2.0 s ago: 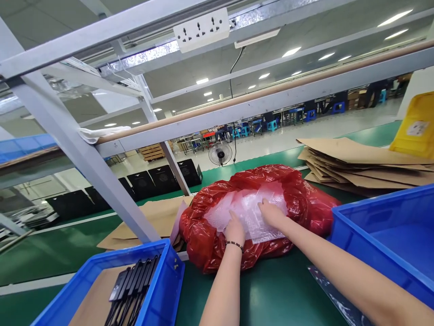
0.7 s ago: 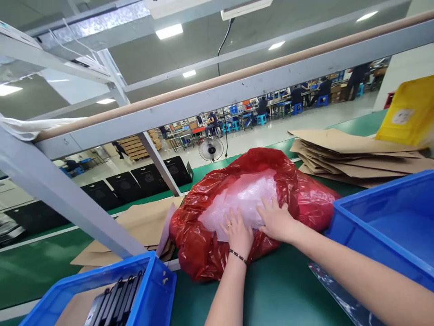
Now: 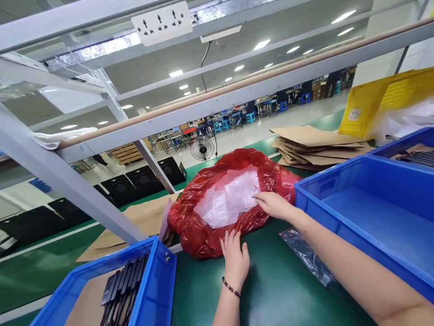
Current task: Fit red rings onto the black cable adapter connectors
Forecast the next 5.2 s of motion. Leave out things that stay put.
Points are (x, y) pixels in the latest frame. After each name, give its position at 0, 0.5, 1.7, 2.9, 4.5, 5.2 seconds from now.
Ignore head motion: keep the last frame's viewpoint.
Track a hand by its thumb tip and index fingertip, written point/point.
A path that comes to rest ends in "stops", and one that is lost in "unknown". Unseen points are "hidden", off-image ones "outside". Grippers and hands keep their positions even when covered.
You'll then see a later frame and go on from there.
left hand: (241, 243)/(240, 231) (261, 261)/(261, 260) (261, 260)/(259, 258) (262, 261)/(261, 260) outside/(120, 313) unknown
right hand: (258, 203)/(253, 201) (346, 285)/(312, 248) (326, 205)/(319, 192) (332, 199)/(324, 187) (282, 253)/(280, 236) (359, 322)/(337, 298)

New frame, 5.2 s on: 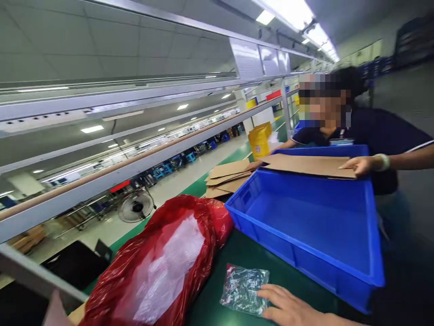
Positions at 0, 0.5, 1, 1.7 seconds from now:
white printed paper form: hidden (297, 207) (329, 235) (346, 245)
right hand: outside/(262, 320) (340, 269)/(324, 235) (380, 227)/(373, 218) (384, 218)/(364, 218)

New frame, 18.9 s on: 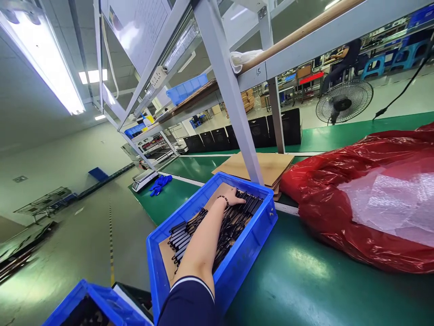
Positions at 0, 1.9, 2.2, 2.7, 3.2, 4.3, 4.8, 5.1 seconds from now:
bunch of black cable adapters: (237, 206) (266, 223) (352, 304) outside outside outside stops
bunch of black cable adapters: (254, 204) (254, 204) (254, 204) (254, 204) (254, 204) (254, 204) (252, 206) (242, 195)
left hand: (247, 203)/(239, 190) (266, 204)/(226, 143) outside/(359, 248) (359, 273)/(337, 261) (299, 299)/(287, 265) (244, 217)/(240, 198) (262, 215)/(254, 206) (253, 194)/(242, 181)

